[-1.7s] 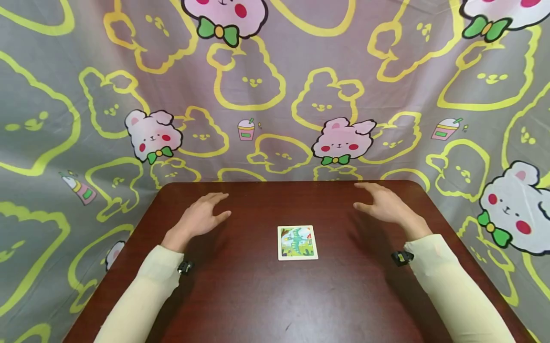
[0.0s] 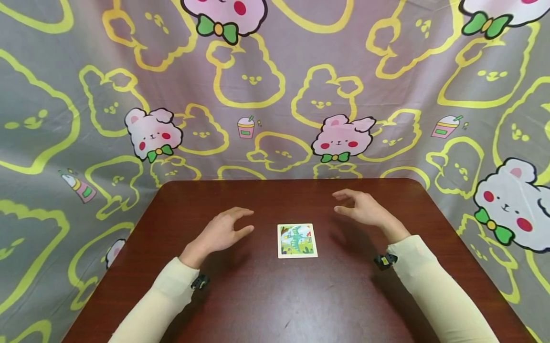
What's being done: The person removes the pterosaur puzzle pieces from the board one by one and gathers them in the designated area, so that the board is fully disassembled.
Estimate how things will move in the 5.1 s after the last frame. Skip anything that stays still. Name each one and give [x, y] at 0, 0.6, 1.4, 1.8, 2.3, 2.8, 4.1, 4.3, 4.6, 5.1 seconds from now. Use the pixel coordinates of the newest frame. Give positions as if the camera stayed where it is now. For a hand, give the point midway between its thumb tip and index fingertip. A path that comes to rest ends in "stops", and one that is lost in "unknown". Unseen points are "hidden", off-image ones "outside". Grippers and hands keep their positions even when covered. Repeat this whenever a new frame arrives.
right hand: [334, 203] [324, 207] [310, 215] [305, 216] [299, 220] [294, 224] [288, 226] stops

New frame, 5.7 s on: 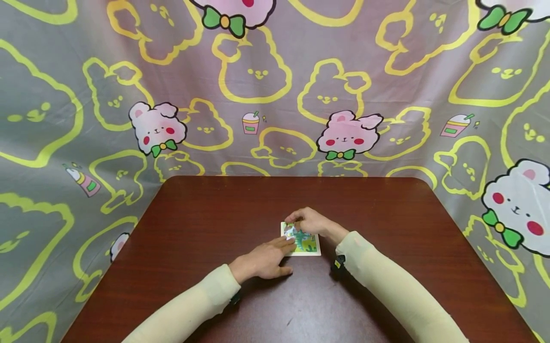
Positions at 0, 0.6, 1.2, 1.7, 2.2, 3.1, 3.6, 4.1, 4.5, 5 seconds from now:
brown and green corner puzzle piece: [289, 229] [288, 229] [289, 227] [292, 225] [300, 222] [325, 219] [328, 222] [328, 224] [328, 225] hidden
right hand: [291, 226] [290, 227] [291, 226] [293, 222] [301, 219] [326, 216] [330, 219] [330, 220] [324, 217] [310, 218]

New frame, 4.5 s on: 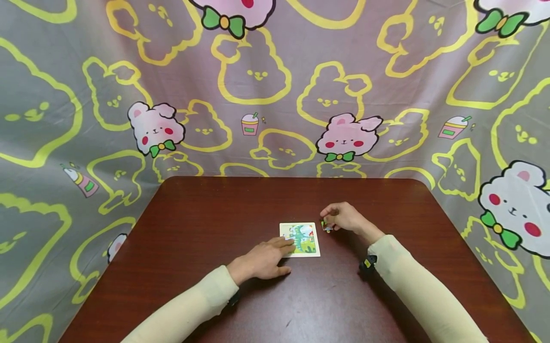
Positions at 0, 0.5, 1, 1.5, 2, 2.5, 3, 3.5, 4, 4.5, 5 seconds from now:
right hand: [323, 219] [309, 220] [301, 225] stops

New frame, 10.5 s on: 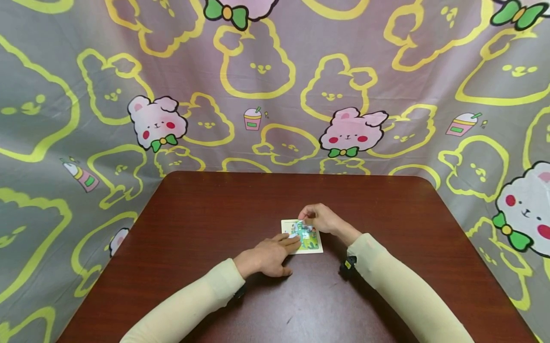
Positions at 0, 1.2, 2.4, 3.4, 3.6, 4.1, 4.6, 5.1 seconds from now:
teal and white edge puzzle piece: [300, 225] [313, 220] [338, 219] [346, 221] [346, 221] [346, 221] hidden hidden
right hand: [302, 222] [316, 216] [340, 216] [348, 216] [347, 215] [335, 212] [319, 217] [307, 222]

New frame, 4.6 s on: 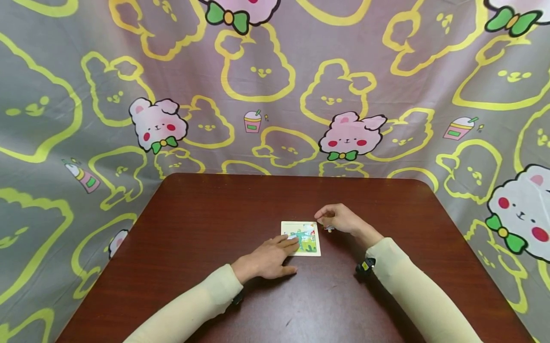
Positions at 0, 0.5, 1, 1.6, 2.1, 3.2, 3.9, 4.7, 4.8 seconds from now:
right hand: [317, 220] [306, 225] [303, 228] [306, 225] [308, 226] [306, 227] [305, 228] [309, 226] [309, 226]

